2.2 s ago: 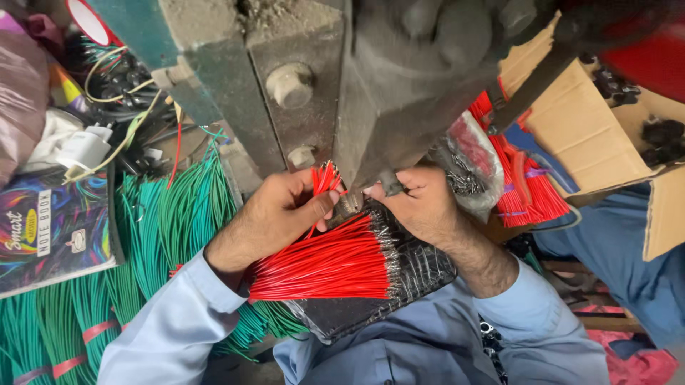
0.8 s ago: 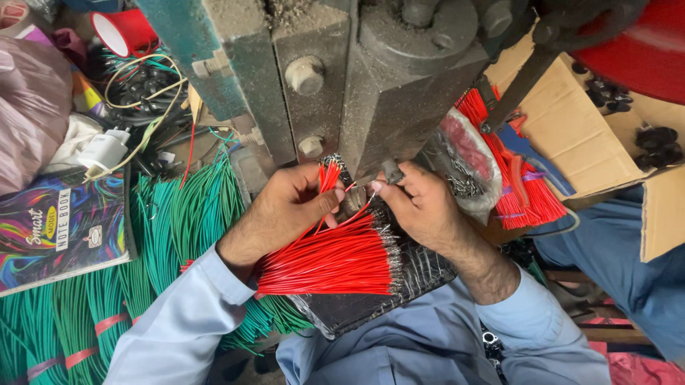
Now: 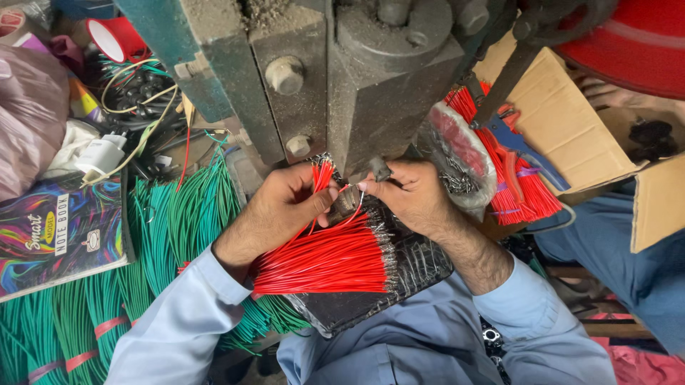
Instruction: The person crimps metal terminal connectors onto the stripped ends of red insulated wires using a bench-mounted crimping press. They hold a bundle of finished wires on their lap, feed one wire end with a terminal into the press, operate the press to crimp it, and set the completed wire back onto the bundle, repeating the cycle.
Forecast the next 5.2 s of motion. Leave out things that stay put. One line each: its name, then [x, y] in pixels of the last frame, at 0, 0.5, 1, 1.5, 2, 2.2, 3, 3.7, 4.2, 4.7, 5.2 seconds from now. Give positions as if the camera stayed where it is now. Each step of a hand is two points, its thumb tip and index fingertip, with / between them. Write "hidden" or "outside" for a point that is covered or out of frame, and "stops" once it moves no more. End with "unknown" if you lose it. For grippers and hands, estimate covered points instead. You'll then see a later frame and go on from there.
right hand: [365, 189]/[366, 185] [385, 200]/[377, 192] [414, 208]/[413, 201] [413, 200]/[409, 189] [376, 183]/[373, 176] [368, 183]/[371, 184] [407, 213]/[402, 207] [420, 202]/[409, 193] [373, 181]/[372, 179] [366, 184]/[368, 185] [388, 198]/[380, 191]

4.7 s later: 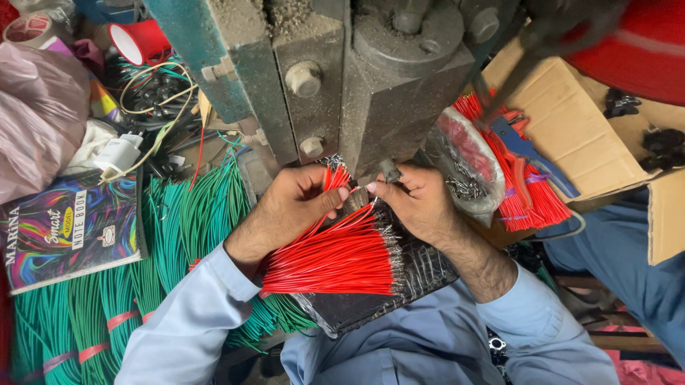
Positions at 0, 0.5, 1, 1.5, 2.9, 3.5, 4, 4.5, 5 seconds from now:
left hand: [345, 195]/[349, 195] [349, 208]/[350, 196] [344, 195]/[344, 193] [342, 195]/[344, 196] [345, 195]/[345, 191] [345, 194]/[344, 198] [351, 211]/[349, 198] [347, 198]/[347, 196] [344, 196]/[348, 197]
right hand: [373, 187]/[375, 189] [395, 202]/[387, 194] [409, 208]/[407, 198] [375, 185]/[376, 187] [395, 183]/[389, 178] [376, 187]/[374, 183] [425, 222]/[416, 212] [408, 188]/[400, 183] [377, 185]/[378, 185]

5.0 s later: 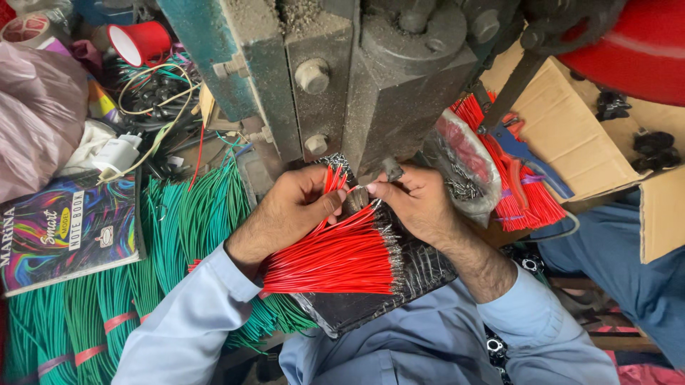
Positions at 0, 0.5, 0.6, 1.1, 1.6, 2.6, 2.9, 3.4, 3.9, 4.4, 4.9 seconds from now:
left hand: [343, 198]/[347, 199] [344, 198]/[348, 194] [348, 213]/[344, 200] [341, 196]/[342, 190] [345, 194]/[347, 196] [345, 194]/[347, 196] [344, 196]/[346, 195] [340, 196]/[342, 198] [341, 199]/[340, 198] [344, 215]/[343, 200] [345, 214]/[346, 199]
right hand: [375, 187]/[376, 187] [377, 197]/[372, 190] [397, 204]/[389, 198] [408, 195]/[402, 189] [373, 187]/[374, 187] [417, 221]/[414, 211] [395, 184]/[384, 180] [371, 187]/[371, 186] [378, 199]/[372, 192] [447, 198]/[437, 175] [454, 177]/[449, 169]

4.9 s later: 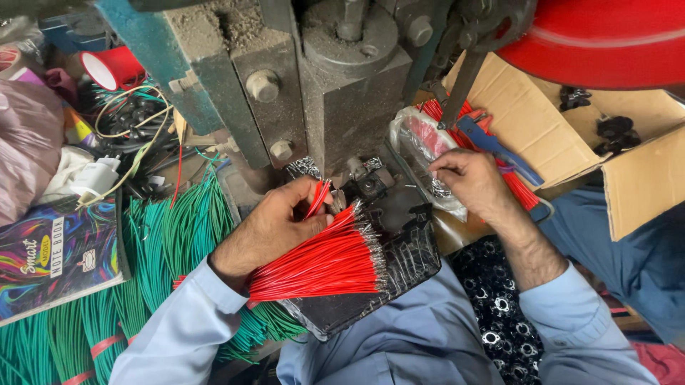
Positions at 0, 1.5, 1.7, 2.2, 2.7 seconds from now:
left hand: [330, 220]/[329, 204] [325, 202]/[324, 206] stops
right hand: [434, 175]/[430, 168] [362, 190]/[358, 184] [356, 190]/[356, 190] [356, 198]/[352, 192] [390, 210]/[387, 204]

